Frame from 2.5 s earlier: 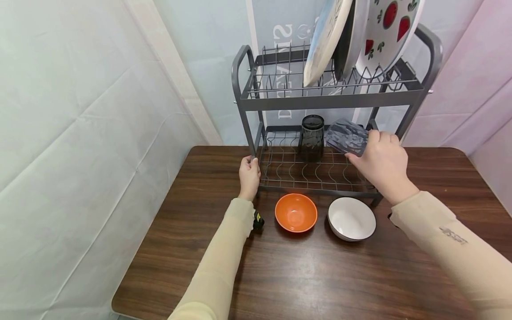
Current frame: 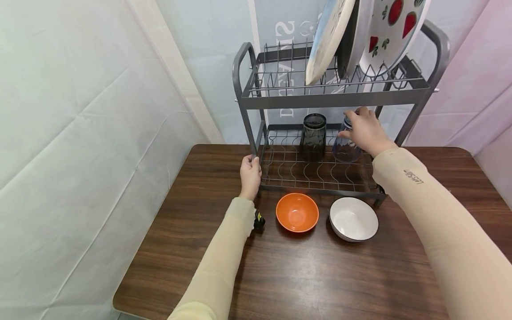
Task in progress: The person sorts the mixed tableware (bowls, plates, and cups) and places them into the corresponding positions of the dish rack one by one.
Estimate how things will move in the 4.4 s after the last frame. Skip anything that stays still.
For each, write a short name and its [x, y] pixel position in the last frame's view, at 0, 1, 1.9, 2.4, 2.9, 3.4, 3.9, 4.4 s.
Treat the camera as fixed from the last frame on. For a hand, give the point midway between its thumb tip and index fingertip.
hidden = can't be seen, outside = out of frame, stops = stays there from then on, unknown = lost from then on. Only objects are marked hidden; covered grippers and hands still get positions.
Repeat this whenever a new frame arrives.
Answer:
left hand: [260, 156] [260, 156] [260, 156] [260, 156] [260, 156] [260, 155] [259, 173] [276, 212]
right hand: [347, 120] [348, 113] [381, 142] [400, 147] [398, 150] stops

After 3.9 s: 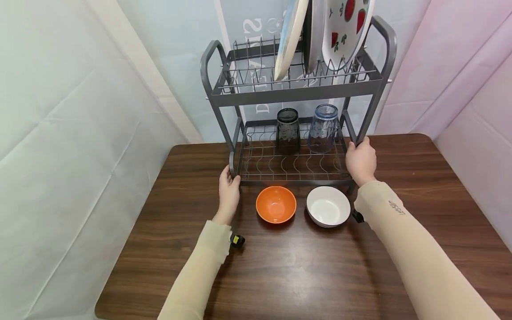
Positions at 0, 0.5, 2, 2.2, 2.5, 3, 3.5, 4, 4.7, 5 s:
orange bowl: [276, 204] [276, 204] [279, 209] [282, 206] [288, 192] [305, 169] [319, 158] [321, 157] [324, 157] [326, 156]
left hand: [236, 170] [255, 206] [267, 218] [271, 213] [277, 199] [298, 171] [317, 157] [326, 154] [330, 153] [333, 152]

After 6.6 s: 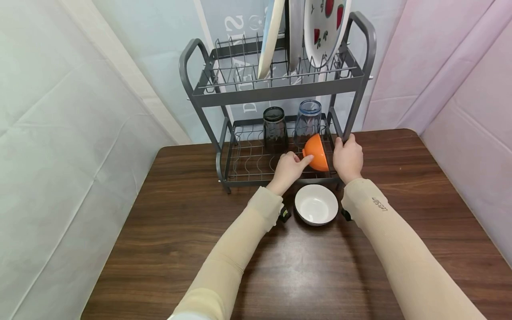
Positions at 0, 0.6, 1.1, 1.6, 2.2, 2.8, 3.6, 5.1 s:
white bowl with dark rim: [316, 204] [316, 204] [316, 204] [317, 205] [316, 207] [308, 200] [302, 181] [276, 154]
left hand: [311, 161] [296, 183] [303, 209] [307, 209] [306, 212] [299, 207] [290, 186] [272, 151]

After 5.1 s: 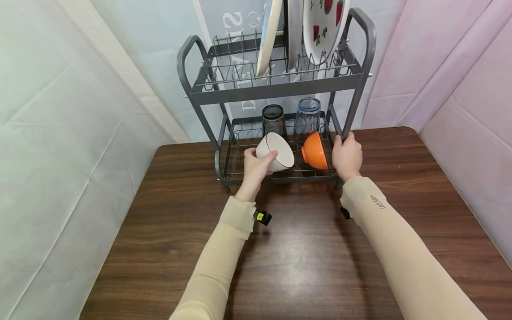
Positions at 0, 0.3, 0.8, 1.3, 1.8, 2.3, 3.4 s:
white bowl with dark rim: [275, 152] [276, 152] [278, 152] [281, 151] [286, 149] [289, 149] [292, 149]
left hand: [271, 150] [274, 148] [281, 148] [287, 146] [291, 145] [295, 145] [296, 150]

